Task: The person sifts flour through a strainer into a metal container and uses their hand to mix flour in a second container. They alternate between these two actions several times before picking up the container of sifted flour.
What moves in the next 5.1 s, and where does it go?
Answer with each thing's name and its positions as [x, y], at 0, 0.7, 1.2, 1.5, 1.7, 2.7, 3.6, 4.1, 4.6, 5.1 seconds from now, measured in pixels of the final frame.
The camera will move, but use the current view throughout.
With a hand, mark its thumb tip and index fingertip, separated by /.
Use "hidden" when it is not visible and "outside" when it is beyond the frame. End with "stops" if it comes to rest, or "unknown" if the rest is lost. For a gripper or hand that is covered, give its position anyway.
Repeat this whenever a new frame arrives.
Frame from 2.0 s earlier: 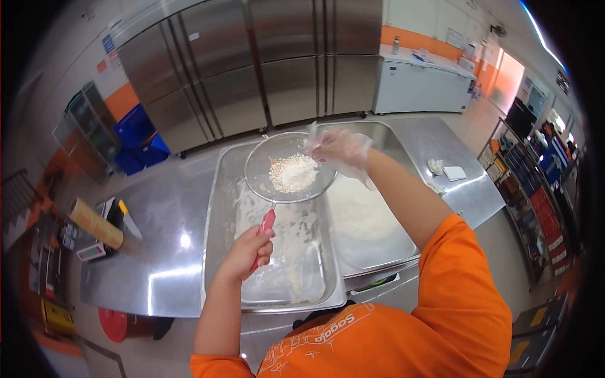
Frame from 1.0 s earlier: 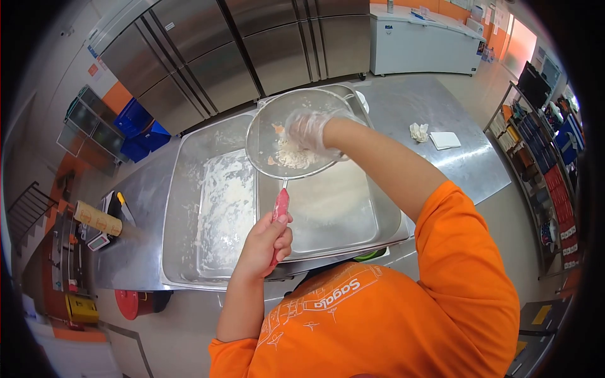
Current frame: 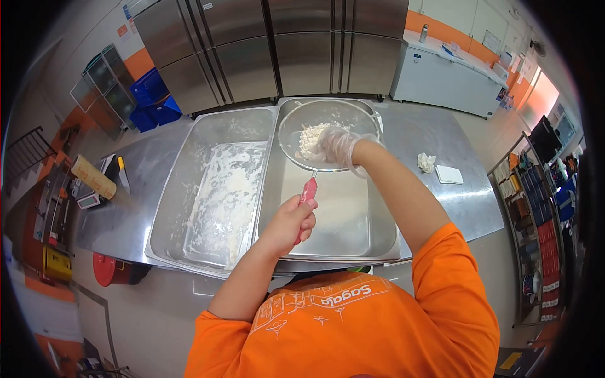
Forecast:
metal mesh strainer with red handle: [328, 136] [326, 154] [332, 138] [319, 148] [315, 142] [313, 134] [308, 143] [308, 126] [299, 156] [136, 153]
left hand: [315, 203]/[318, 211] [309, 214]/[311, 220] [302, 206]/[306, 212] [302, 209]/[306, 215] [298, 209]/[302, 215] [293, 204]/[297, 210] [284, 207]/[289, 212] [286, 197]/[292, 201] [291, 215]/[291, 221] [141, 222]/[150, 222]
right hand: [325, 161]/[326, 147] [316, 138]/[321, 134] [329, 159]/[331, 143] [313, 155]/[309, 137] [317, 152]/[315, 134] [306, 159]/[305, 152] [309, 148]/[308, 140] [307, 150]/[313, 137] [316, 145]/[311, 123] [285, 109]/[286, 100]

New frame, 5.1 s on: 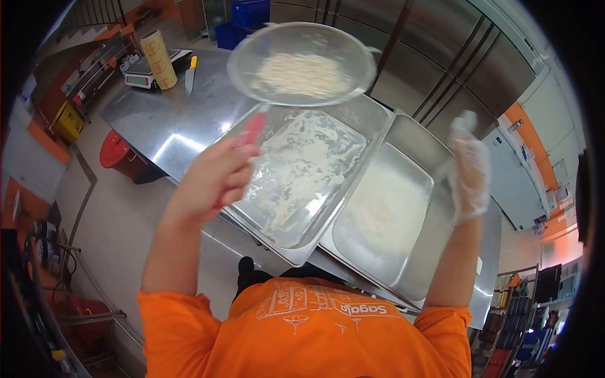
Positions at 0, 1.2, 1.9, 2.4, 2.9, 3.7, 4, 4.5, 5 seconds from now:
metal mesh strainer with red handle: [302, 65] [112, 115] [115, 129] [111, 139] [115, 140] [118, 140] [120, 141] stops
left hand: [248, 149]/[256, 154] [88, 165]/[93, 165] [93, 185]/[100, 175] [91, 195]/[95, 193] [94, 198]/[99, 198] unknown
right hand: [449, 145]/[450, 136] [296, 125]/[301, 119] [269, 152]/[268, 148] [263, 171]/[263, 157] [249, 181]/[255, 162] [250, 204]/[247, 180] [236, 198]/[225, 184] [241, 198]/[230, 191] [248, 205]/[242, 204]

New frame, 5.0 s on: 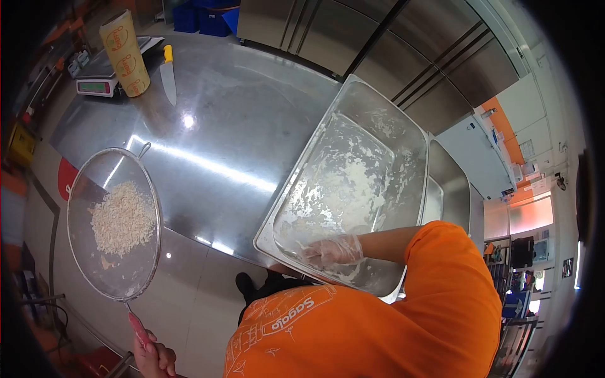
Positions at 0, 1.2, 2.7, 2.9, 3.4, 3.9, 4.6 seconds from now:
metal mesh strainer with red handle: [114, 224] [449, 212] [499, 242] [500, 236] [499, 236] [495, 243] [478, 244]
left hand: [143, 341]/[145, 329] [398, 275]/[390, 276] [473, 282]/[469, 284] [475, 277]/[470, 279] [474, 276]/[471, 277] [469, 281]/[466, 282] [456, 280]/[452, 281]
right hand: [319, 266]/[307, 263] [473, 209]/[471, 204] [472, 226]/[476, 206] [471, 236]/[471, 215] [471, 236]/[470, 224] [468, 234]/[467, 224] [483, 249]/[484, 231]

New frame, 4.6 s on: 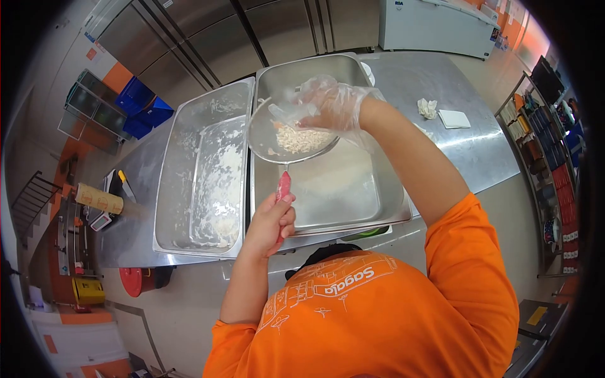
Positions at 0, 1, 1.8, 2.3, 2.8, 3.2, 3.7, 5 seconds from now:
metal mesh strainer with red handle: [294, 128] [116, 208] [110, 245] [113, 237] [119, 226] [144, 180] [236, 115] [261, 95]
left hand: [288, 196]/[293, 199] [130, 274]/[137, 268] [119, 289]/[125, 286] [121, 282]/[127, 278] [125, 280]/[131, 278] [152, 245]/[155, 244] [238, 203]/[242, 202] [255, 178]/[256, 185]
right hand: [304, 126]/[301, 103] [206, 213]/[193, 200] [203, 242]/[199, 243] [212, 239]/[217, 238] [232, 221]/[233, 218] [185, 167]/[190, 166] [261, 129]/[273, 123] unknown

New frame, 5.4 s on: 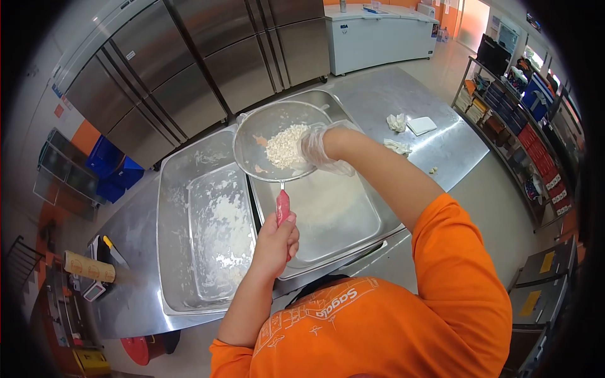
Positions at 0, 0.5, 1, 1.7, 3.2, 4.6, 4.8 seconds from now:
metal mesh strainer with red handle: [283, 141] [288, 139] [235, 161] [119, 311] [125, 302] [118, 301] [119, 306]
left hand: [293, 216]/[293, 220] [293, 213]/[292, 220] [260, 225]/[263, 229] [147, 366]/[150, 361] [147, 351]/[150, 347] [138, 350]/[142, 348] [140, 354]/[144, 352]

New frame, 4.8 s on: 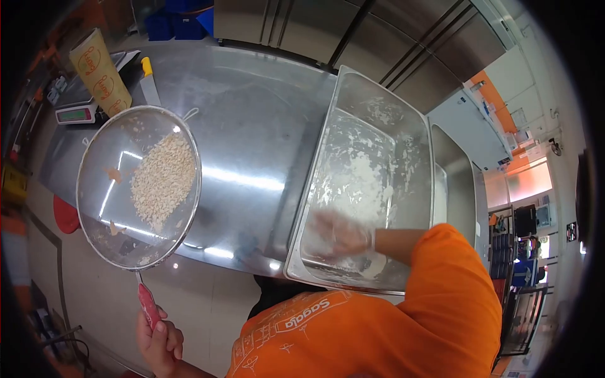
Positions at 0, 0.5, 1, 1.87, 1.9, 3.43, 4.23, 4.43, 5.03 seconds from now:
metal mesh strainer with red handle: [138, 187] [121, 207] [131, 206] [132, 201] [132, 201] [133, 225] [138, 229] [187, 193] [496, 214]
left hand: [157, 322]/[160, 311] [158, 341]/[161, 333] [163, 343]/[167, 332] [159, 343]/[158, 323] [157, 343]/[156, 322] [178, 348]/[180, 339] [179, 354]/[181, 346] [208, 344]/[209, 335] [466, 271]/[462, 271]
right hand: [328, 234]/[321, 208] [343, 142]/[344, 136] [347, 267]/[338, 269] [344, 270]/[349, 265] [342, 266]/[344, 262] [331, 272]/[319, 267] [326, 237]/[326, 237] [356, 215]/[350, 215] [496, 216]/[491, 212]

